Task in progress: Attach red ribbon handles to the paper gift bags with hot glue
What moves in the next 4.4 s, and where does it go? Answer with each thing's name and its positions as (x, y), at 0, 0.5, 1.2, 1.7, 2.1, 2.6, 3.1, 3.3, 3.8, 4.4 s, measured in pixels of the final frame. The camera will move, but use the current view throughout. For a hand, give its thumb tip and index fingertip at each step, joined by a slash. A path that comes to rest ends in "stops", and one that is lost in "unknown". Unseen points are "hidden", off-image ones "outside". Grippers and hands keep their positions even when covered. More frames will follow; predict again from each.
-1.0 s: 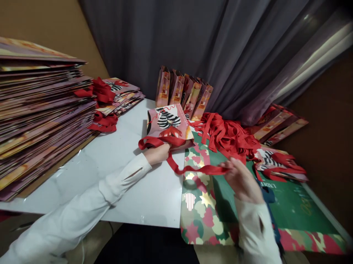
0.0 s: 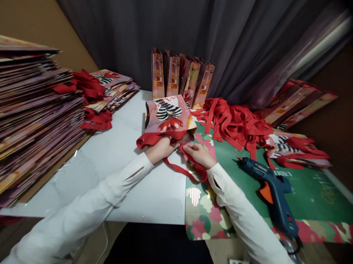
pink zebra-print paper gift bag: (169, 117) (169, 117) (170, 116) (171, 116) (171, 116) (173, 118) (174, 124) (176, 125) (177, 126) (177, 128)
red ribbon strip: (196, 180) (196, 181) (191, 187) (190, 187) (189, 188) (192, 190) (194, 194) stops
left hand: (179, 143)/(175, 138) (179, 143)/(176, 139) (179, 145)/(175, 145) stops
right hand: (180, 146)/(184, 154) (182, 145)/(185, 154) (182, 144)/(184, 150) (182, 143)/(185, 147) (184, 140)/(187, 143) (187, 142)/(189, 144) (187, 135)/(182, 128) (192, 132)/(186, 130) (183, 146)/(184, 131) (199, 123)/(199, 122)

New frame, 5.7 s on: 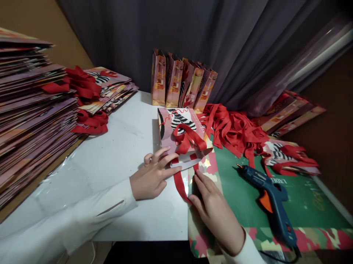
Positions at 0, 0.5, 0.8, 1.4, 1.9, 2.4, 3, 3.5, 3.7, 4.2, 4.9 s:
red ribbon strip: (190, 202) (199, 205) stops
blue hot glue gun: (272, 194) (271, 190) (279, 192) (228, 171) (207, 162) (206, 161) (218, 162) (225, 163) (227, 164) (220, 166) (220, 175)
left hand: (163, 177)/(182, 168) (163, 176)/(184, 168) (162, 175)/(183, 168) (162, 178)/(182, 170) (161, 179)/(181, 171) (161, 179)/(181, 171) (161, 179)/(184, 169) (163, 181)/(184, 170) (164, 182)/(184, 170) (166, 184)/(183, 171) (167, 185)/(183, 171)
right hand: (192, 194)/(192, 175) (268, 202)/(279, 206) (267, 204)/(276, 207) (223, 187)/(217, 179) (207, 179)/(206, 176) (205, 178)/(202, 173) (216, 177)/(213, 172) (224, 178)/(218, 171) (225, 177)/(221, 171) (226, 177)/(225, 176) (226, 184)/(222, 174)

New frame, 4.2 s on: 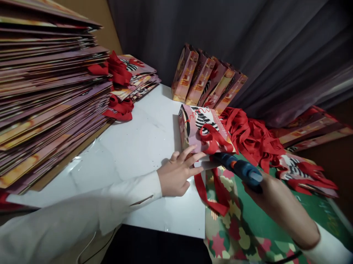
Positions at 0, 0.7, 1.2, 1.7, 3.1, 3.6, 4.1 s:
blue hot glue gun: (244, 172) (245, 180) (258, 176) (227, 162) hidden (249, 162) (248, 162)
left hand: (185, 180)/(203, 170) (186, 181)/(203, 170) (181, 178)/(203, 169) (179, 176)/(200, 171) (182, 178)/(204, 170) (183, 179)/(203, 171) (183, 181)/(202, 171)
right hand: (247, 183)/(245, 182) (248, 190)/(243, 179) (247, 189)/(243, 176) (229, 176)/(224, 170) unknown

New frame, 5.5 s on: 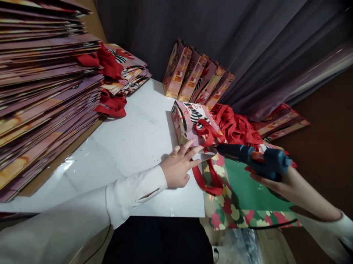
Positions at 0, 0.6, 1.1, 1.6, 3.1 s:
pink zebra-print paper gift bag: (195, 127) (197, 127) (199, 127) (198, 129) (206, 129)
blue hot glue gun: (263, 160) (236, 158) (237, 155) (252, 158) (276, 183)
left hand: (187, 174)/(200, 162) (185, 172)/(200, 162) (185, 171)/(203, 161) (185, 172)/(201, 162) (192, 151)/(195, 152)
right hand: (252, 175)/(249, 161) (231, 172)/(228, 166) (243, 168)/(239, 163) (253, 172)/(252, 166) (226, 156)/(224, 153)

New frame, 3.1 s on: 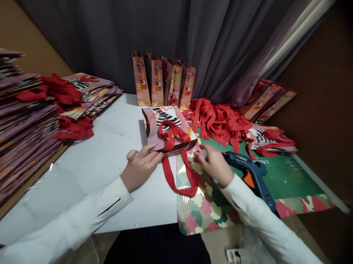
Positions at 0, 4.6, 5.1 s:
red ribbon strip: (186, 191) (178, 197) (183, 194)
left hand: (156, 156)/(161, 156) (167, 159)/(165, 162) (170, 163)/(169, 160)
right hand: (198, 153)/(199, 149) (173, 152)/(168, 145) (178, 160)/(175, 158)

